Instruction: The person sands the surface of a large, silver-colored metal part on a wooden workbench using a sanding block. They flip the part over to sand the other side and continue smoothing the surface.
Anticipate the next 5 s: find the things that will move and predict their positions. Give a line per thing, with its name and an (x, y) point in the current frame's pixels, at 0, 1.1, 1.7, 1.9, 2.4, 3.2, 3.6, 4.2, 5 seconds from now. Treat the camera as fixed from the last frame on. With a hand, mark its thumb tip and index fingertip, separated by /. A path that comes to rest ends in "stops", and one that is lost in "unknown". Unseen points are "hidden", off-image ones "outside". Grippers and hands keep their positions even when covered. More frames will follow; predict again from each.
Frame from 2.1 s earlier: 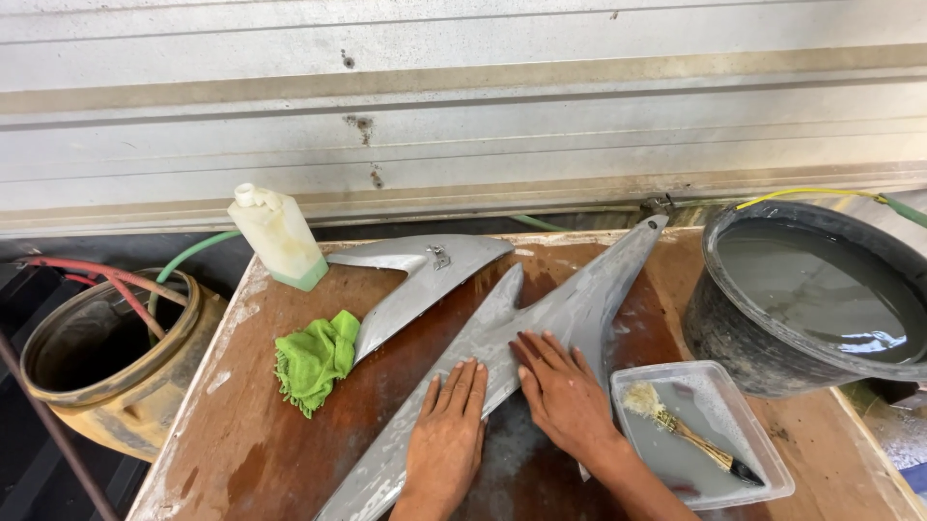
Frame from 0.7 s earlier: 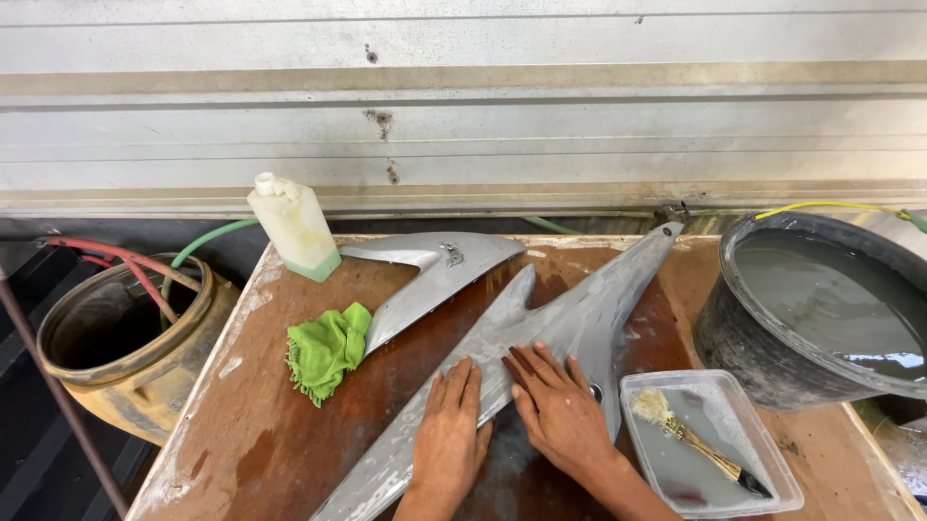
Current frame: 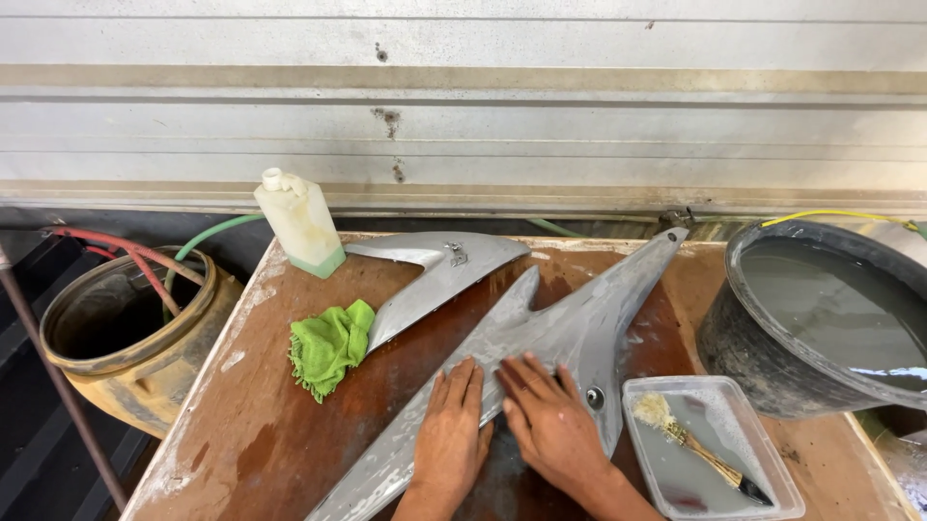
dark red sanding block: (507, 381) (516, 371) (497, 396) (502, 387) (484, 402) (522, 389) (513, 405) (534, 380) (559, 371)
left hand: (484, 426)/(476, 370) (484, 426)/(466, 356) (486, 456)/(474, 352) (463, 404)/(464, 344) (442, 372)/(463, 347) (484, 432)/(456, 369) (477, 439)/(451, 374) (476, 441)/(458, 374) (480, 440)/(461, 374)
right hand: (508, 401)/(502, 368) (512, 398)/(513, 358) (497, 427)/(491, 385) (500, 421)/(499, 375) (486, 435)/(475, 394) (516, 430)/(516, 375) (511, 441)/(508, 388) (524, 414)/(536, 366) (538, 404)/(559, 361)

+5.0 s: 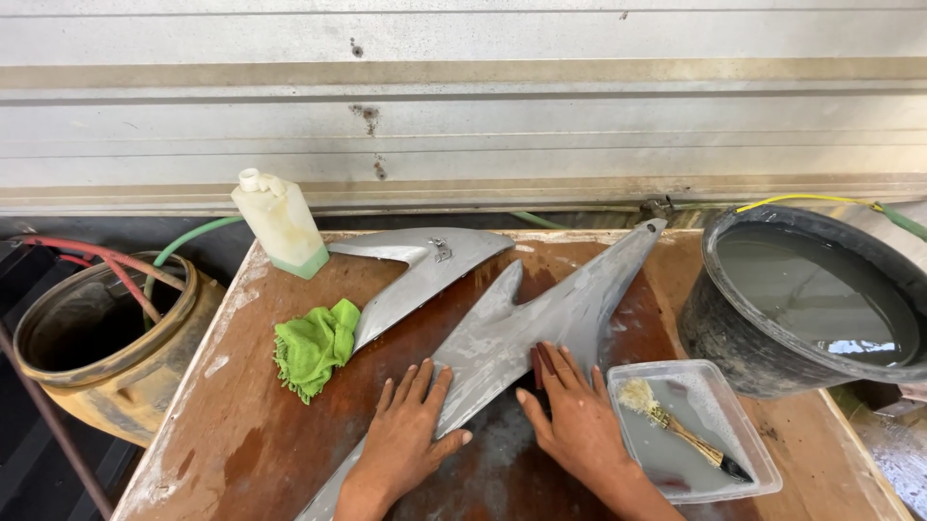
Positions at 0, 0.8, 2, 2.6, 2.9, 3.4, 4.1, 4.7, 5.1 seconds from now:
large silver forked panel: (511, 331) (509, 333) (499, 273) (532, 137) (500, 86) (342, 85) (317, 369) (380, 444) (394, 437)
dark red sanding block: (542, 365) (544, 362) (539, 348) (570, 275) (571, 211) (513, 148) (433, 269) (454, 345) (451, 348)
left hand: (466, 436)/(445, 372) (478, 428)/(423, 367) (393, 349)/(392, 362) (417, 305)/(410, 302) (436, 293)/(388, 250) (399, 261)/(307, 188) (338, 368)/(299, 322) (440, 415)/(406, 372) (450, 410)/(426, 374)
right hand: (522, 398)/(542, 355) (534, 397)/(546, 350) (529, 371)/(531, 365) (539, 290)/(523, 251) (542, 232)/(527, 188) (487, 184)/(468, 141) (421, 296)/(421, 298) (432, 381)/(474, 362) (440, 382)/(475, 369)

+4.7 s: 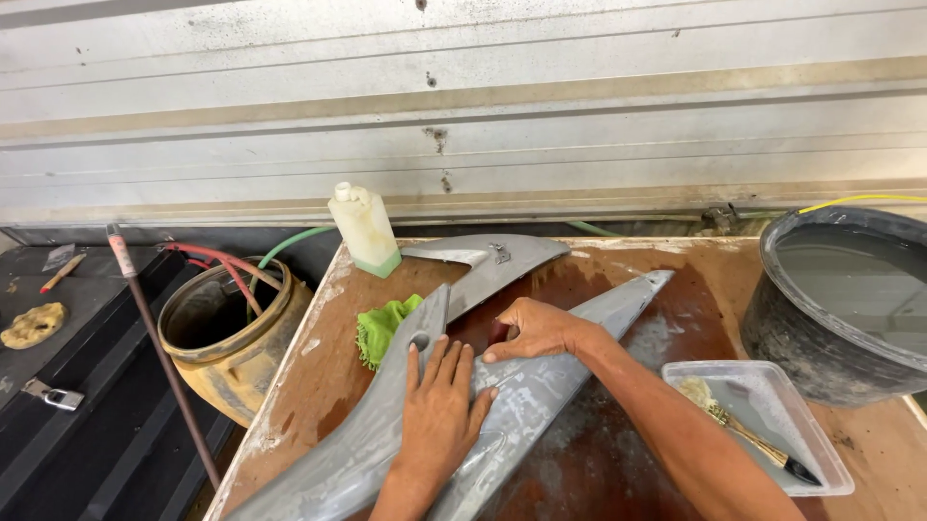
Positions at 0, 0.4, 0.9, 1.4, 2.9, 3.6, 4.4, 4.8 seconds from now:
large silver forked panel: (442, 412) (454, 411) (455, 405) (460, 399) (484, 395) (484, 395) (459, 403) (459, 404)
dark red sanding block: (510, 331) (507, 336) (523, 313) (529, 320) (724, 450) (717, 420) (506, 441) (515, 429)
left hand: (496, 390)/(467, 351) (504, 390)/(483, 357) (505, 377)/(482, 351) (513, 361)/(491, 347) (720, 467)/(700, 457) (682, 437)/(676, 428) (497, 384)/(500, 354) (498, 385)/(500, 353)
right hand: (488, 362)/(527, 348) (496, 365)/(529, 357) (517, 331)/(530, 328) (526, 344)/(518, 322) (727, 473)/(723, 476) (719, 441)/(705, 427) (507, 456)/(490, 439) (516, 448)/(501, 427)

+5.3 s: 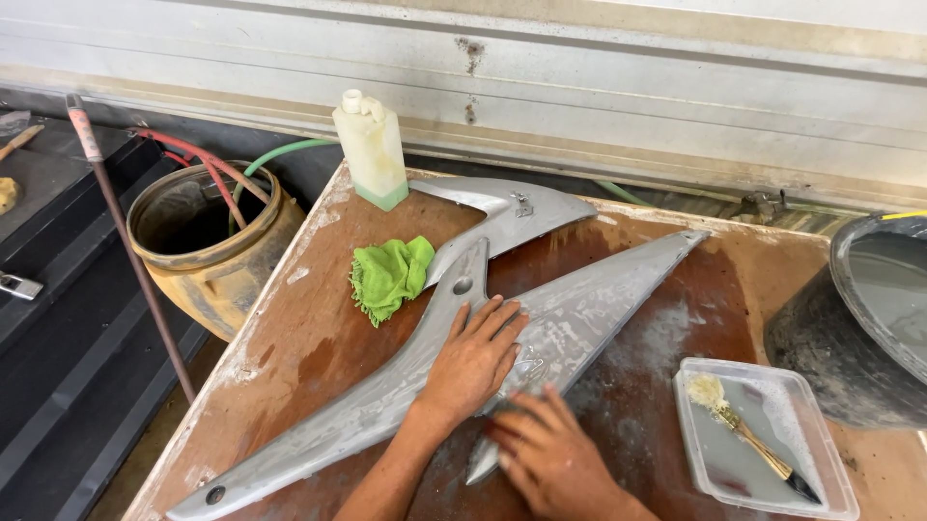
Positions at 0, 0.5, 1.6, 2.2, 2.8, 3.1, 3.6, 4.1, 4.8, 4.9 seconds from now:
dark red sanding block: (501, 431) (486, 464) (484, 428) (491, 438) (535, 395) (532, 397) (521, 406) (527, 405) (520, 426) (536, 401)
right hand: (499, 453)/(486, 432) (490, 481)/(471, 463) (484, 439)/(496, 443) (492, 471)/(479, 448) (532, 416)/(526, 389) (530, 416)/(521, 394) (520, 424)/(506, 405) (526, 420)/(511, 403) (520, 447)/(504, 422) (535, 418)/(520, 397)

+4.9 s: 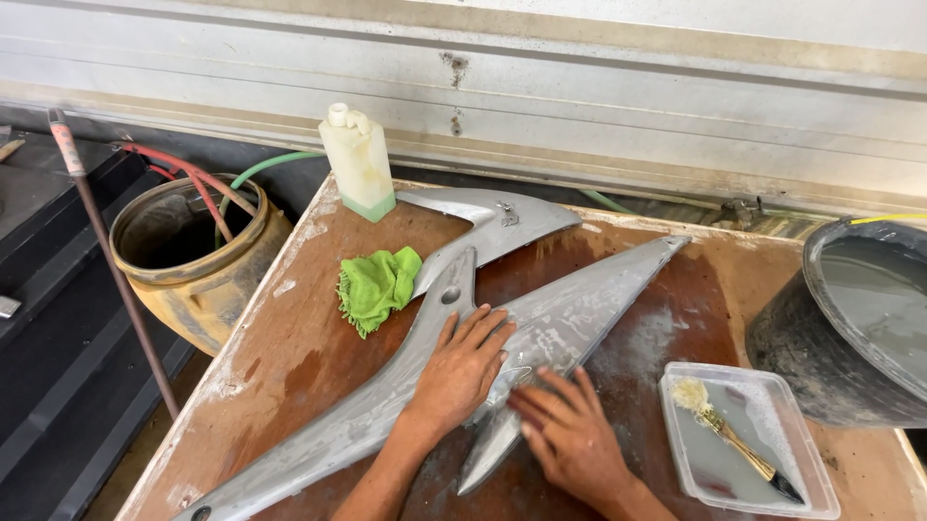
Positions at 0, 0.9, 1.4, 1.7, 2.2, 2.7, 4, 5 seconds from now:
dark red sanding block: (526, 407) (512, 406) (524, 393) (516, 399) (531, 388) (560, 367) (511, 396) (492, 400)
left hand: (502, 356)/(509, 324) (495, 355)/(509, 327) (492, 352)/(508, 326) (492, 351)/(507, 325) (495, 353)/(506, 325) (486, 348)/(501, 323) (485, 338)/(495, 318) (478, 334)/(492, 317)
right hand: (525, 424)/(509, 404) (513, 423)/(493, 411) (524, 406)/(509, 399) (516, 417)/(504, 405) (529, 401)/(520, 395) (554, 382)/(547, 370) (512, 412)/(496, 402) (493, 418)/(476, 394)

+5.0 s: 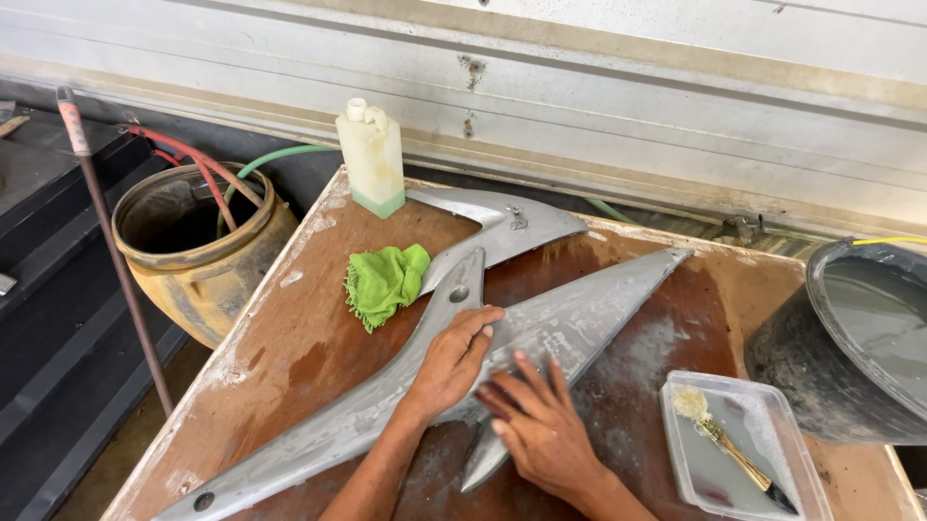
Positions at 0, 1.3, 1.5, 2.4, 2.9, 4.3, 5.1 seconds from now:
dark red sanding block: (497, 399) (485, 404) (488, 404) (495, 385) (512, 378) (524, 394) (485, 412)
left hand: (486, 333)/(500, 317) (479, 330)/(496, 315) (480, 330)/(496, 316) (471, 318)/(490, 311) (473, 322)/(491, 313) (479, 331)/(492, 315) (474, 334)/(491, 316)
right hand: (497, 417)/(481, 392) (493, 419)/(489, 413) (495, 425)/(500, 420) (495, 407)/(489, 381) (511, 400)/(505, 369) (519, 407)/(509, 401) (484, 425)/(499, 429)

